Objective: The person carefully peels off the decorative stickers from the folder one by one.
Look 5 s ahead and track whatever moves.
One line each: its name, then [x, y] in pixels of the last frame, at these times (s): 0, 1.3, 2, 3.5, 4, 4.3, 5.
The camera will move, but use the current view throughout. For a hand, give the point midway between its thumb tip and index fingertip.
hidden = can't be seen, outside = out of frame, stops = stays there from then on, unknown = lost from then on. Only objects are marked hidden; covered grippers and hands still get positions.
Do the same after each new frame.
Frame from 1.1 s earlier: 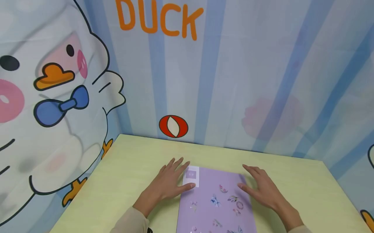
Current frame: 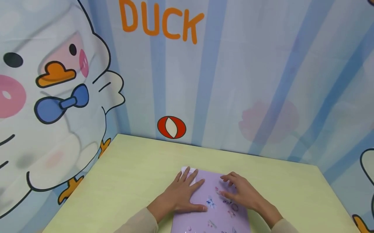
small pink curved sticker: [217, 190] [218, 191] [218, 189] [239, 176] [250, 177] [251, 181] [252, 183]
right hand: [217, 180] [214, 184] [215, 182] [235, 170] [246, 173] [247, 178] [247, 177]

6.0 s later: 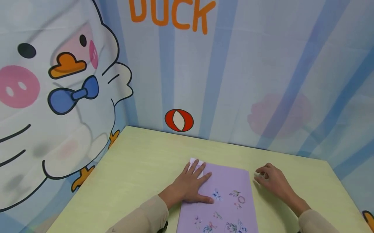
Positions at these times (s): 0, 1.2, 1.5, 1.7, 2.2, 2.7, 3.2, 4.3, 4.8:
green leafy sticker: [235, 194] [232, 190] [232, 189] [232, 190] [232, 189] [238, 180] [254, 171] [272, 178] [273, 178]
right hand: [249, 170] [229, 183] [229, 183] [230, 183] [229, 182] [236, 175] [251, 168] [267, 176] [266, 177]

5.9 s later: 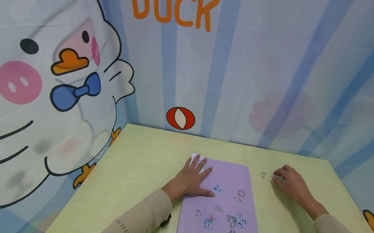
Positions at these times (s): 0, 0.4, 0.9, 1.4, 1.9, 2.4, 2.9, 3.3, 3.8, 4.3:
blue and white sticker: [217, 189] [217, 189] [217, 189] [217, 189] [217, 188] [217, 188] [218, 188] [221, 188] [245, 174] [272, 166]
right hand: [265, 173] [250, 169] [225, 177] [214, 181] [215, 182] [215, 180] [215, 179] [219, 179] [243, 169] [268, 163]

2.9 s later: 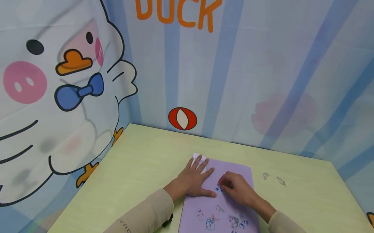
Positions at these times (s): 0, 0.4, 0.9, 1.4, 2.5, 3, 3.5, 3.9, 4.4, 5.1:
blue and white sticker: [220, 189] [222, 189] [247, 175] [274, 167] [292, 184] stops
right hand: [217, 180] [220, 179] [245, 169] [270, 164] [286, 180] [284, 177] [256, 177] [240, 186] [238, 189] [240, 185]

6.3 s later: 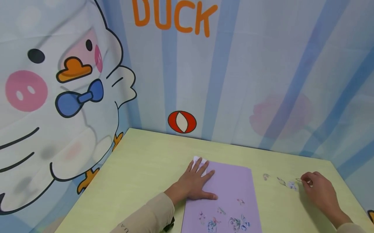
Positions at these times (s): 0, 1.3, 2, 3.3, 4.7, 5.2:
ring-shaped wreath sticker: [299, 180] [305, 185] stops
small pink flower sticker: [240, 202] [240, 202] [240, 202] [241, 200] [239, 200] [255, 189]
right hand: [292, 176] [295, 179] [294, 179] [236, 196] [236, 195] [252, 184]

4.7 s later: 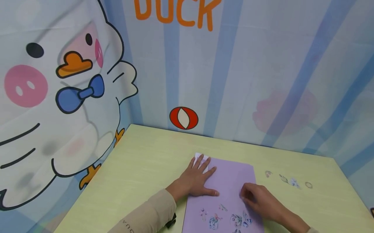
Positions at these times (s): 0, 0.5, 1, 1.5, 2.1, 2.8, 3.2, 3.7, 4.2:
small pink flower sticker: [241, 197] [257, 187] [296, 174] [317, 183] [318, 187] hidden hidden [320, 187] [320, 187]
right hand: [237, 192] [254, 181] [288, 170] [309, 178] [309, 181] [305, 179] [282, 174] [247, 173] [211, 178]

